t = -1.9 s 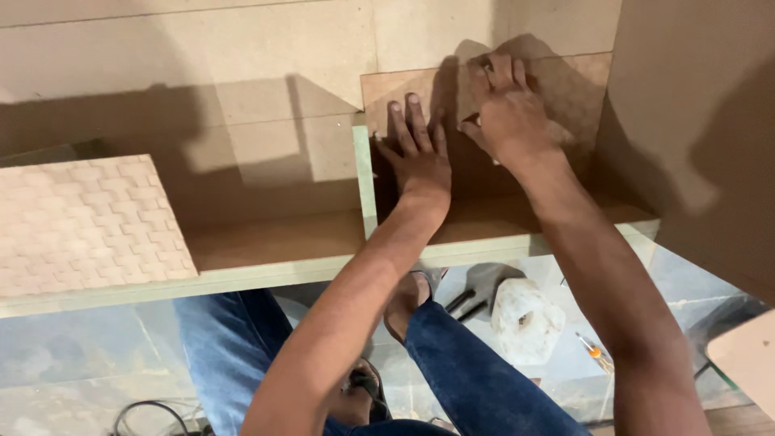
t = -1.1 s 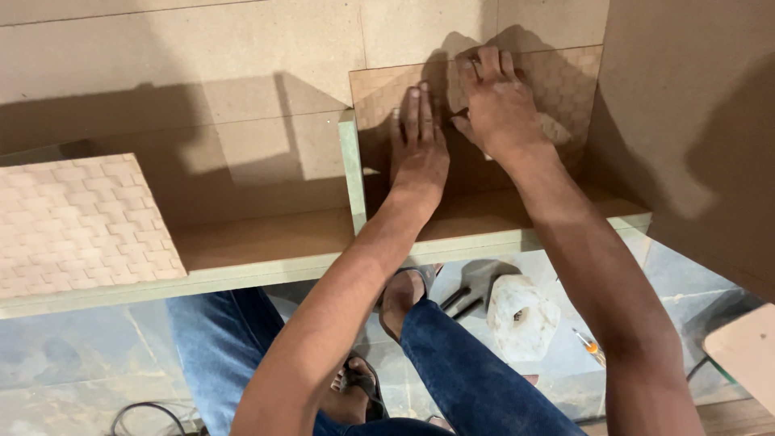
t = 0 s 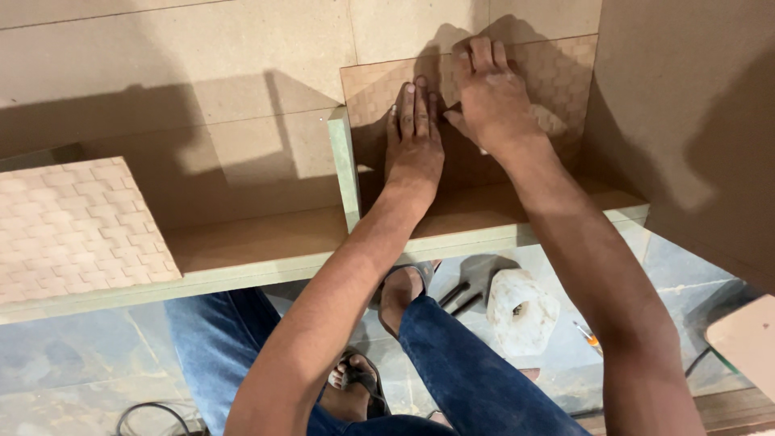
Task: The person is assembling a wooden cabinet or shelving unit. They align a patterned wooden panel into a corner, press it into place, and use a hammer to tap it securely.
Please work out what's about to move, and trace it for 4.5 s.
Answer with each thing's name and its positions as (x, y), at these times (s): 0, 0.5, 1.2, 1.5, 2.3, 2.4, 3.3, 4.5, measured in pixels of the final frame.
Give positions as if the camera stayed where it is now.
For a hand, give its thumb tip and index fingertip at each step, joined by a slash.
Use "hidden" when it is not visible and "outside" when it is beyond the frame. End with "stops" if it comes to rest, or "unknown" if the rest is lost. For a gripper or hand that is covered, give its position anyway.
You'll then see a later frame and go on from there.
left hand: (418, 153)/(430, 95) (430, 161)/(434, 111) (420, 152)/(430, 95) stops
right hand: (451, 117)/(463, 49) (411, 84)/(421, 9) (494, 11)/outside unknown

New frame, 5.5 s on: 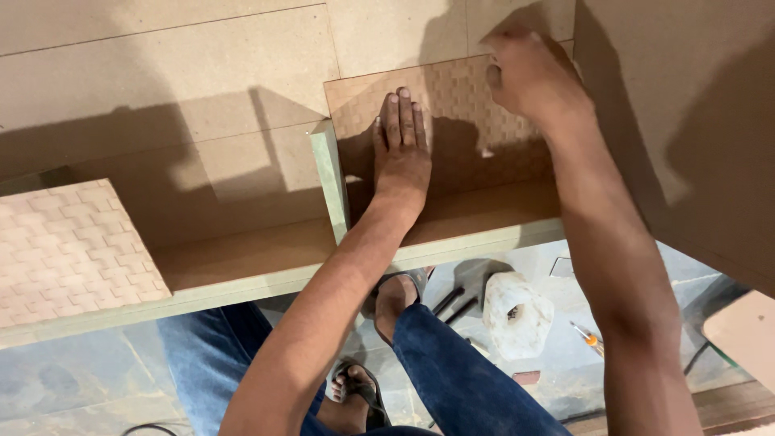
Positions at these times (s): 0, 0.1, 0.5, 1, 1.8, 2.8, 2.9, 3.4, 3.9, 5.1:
left hand: (403, 161)/(415, 104) (404, 160)/(415, 103) (407, 159)/(415, 103) (408, 160)/(417, 105) (416, 149)/(408, 90) (406, 151)/(419, 96) (406, 147)/(419, 93) (400, 153)/(418, 96) (399, 140)/(396, 89) (390, 152)/(390, 95)
right hand: (495, 73)/(483, 42) (498, 79)/(493, 56) (489, 104)/(505, 86) (461, 120)/(468, 62) (459, 118)/(462, 61) (462, 133)/(469, 47) (471, 148)/(485, 49) (498, 160)/(506, 60) (484, 159)/(508, 61) (508, 139)/(503, 61)

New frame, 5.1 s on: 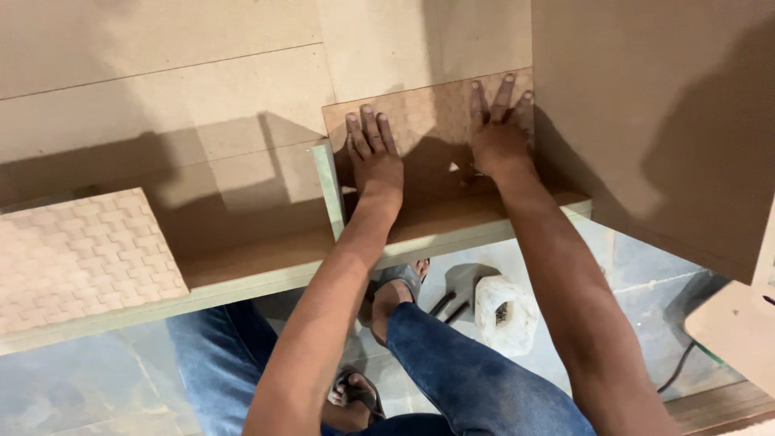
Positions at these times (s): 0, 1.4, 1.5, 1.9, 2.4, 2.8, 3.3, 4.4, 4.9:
right hand: (488, 149)/(478, 82) (488, 152)/(477, 79) (492, 158)/(477, 81) (483, 160)/(476, 80) (497, 154)/(479, 80) (502, 149)/(479, 79) (484, 158)/(479, 80) (498, 148)/(483, 78) (505, 151)/(480, 79)

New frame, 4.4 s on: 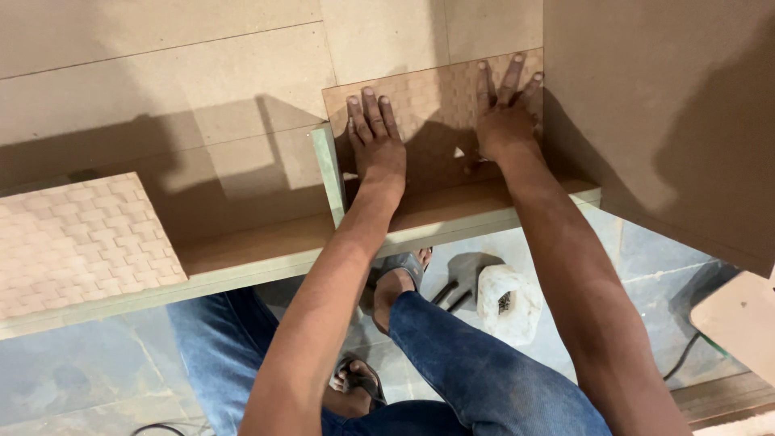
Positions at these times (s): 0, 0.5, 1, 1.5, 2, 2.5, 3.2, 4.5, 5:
left hand: (384, 164)/(380, 100) (380, 166)/(380, 101) (383, 165)/(381, 99) (382, 163)/(381, 100) (380, 162)/(381, 101) (381, 165)/(382, 102) (388, 148)/(383, 99) (383, 155)/(382, 98) (384, 156)/(385, 98)
right hand: (502, 134)/(487, 62) (509, 137)/(484, 63) (488, 152)/(488, 67) (483, 154)/(485, 64) (506, 138)/(486, 62) (505, 140)/(486, 67) (478, 154)/(487, 63) (481, 151)/(486, 60) (483, 151)/(489, 62)

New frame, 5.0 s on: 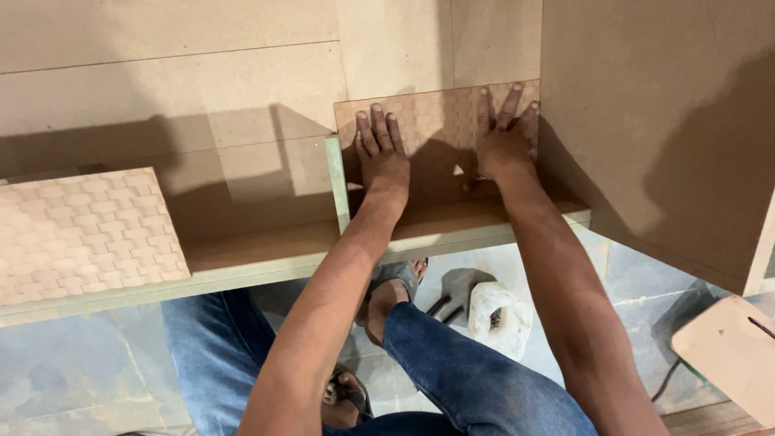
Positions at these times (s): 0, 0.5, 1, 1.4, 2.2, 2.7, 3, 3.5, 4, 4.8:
left hand: (385, 170)/(389, 114) (385, 172)/(389, 116) (386, 170)/(389, 117) (385, 171)/(387, 117) (384, 178)/(386, 119) (383, 175)/(386, 119) (380, 178)/(388, 118) (386, 171)/(386, 117) (398, 179)/(398, 132) (393, 168)/(391, 116)
right hand: (481, 169)/(489, 87) (484, 173)/(489, 88) (475, 177)/(489, 89) (477, 173)/(486, 89) (490, 165)/(485, 89) (469, 186)/(485, 95) (482, 171)/(483, 89) (475, 171)/(483, 85) (394, 132)/(363, 114) (507, 54)/(465, 30)

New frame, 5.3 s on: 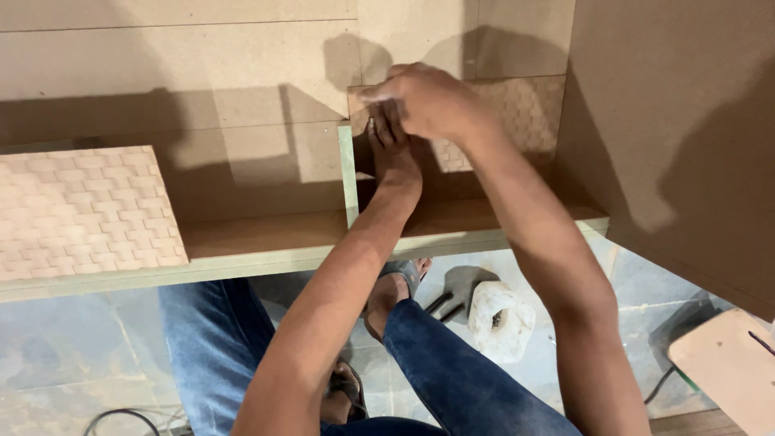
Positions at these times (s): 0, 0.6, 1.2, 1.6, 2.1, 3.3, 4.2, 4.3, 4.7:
left hand: (403, 159)/(405, 114) (416, 133)/(416, 126) (384, 122)/(400, 106) (393, 121)/(404, 109) (417, 151)/(405, 120) (429, 170)/(436, 155) (417, 178)/(442, 147) (420, 178)/(441, 148) (421, 187)/(435, 156)
right hand: (419, 114)/(367, 99) (394, 127)/(346, 107) (398, 127)/(356, 117) (401, 124)/(359, 115) (410, 124)/(393, 108) (413, 122)/(391, 103) (497, 72)/(455, 51) (479, 90)/(440, 69) (421, 123)/(394, 116)

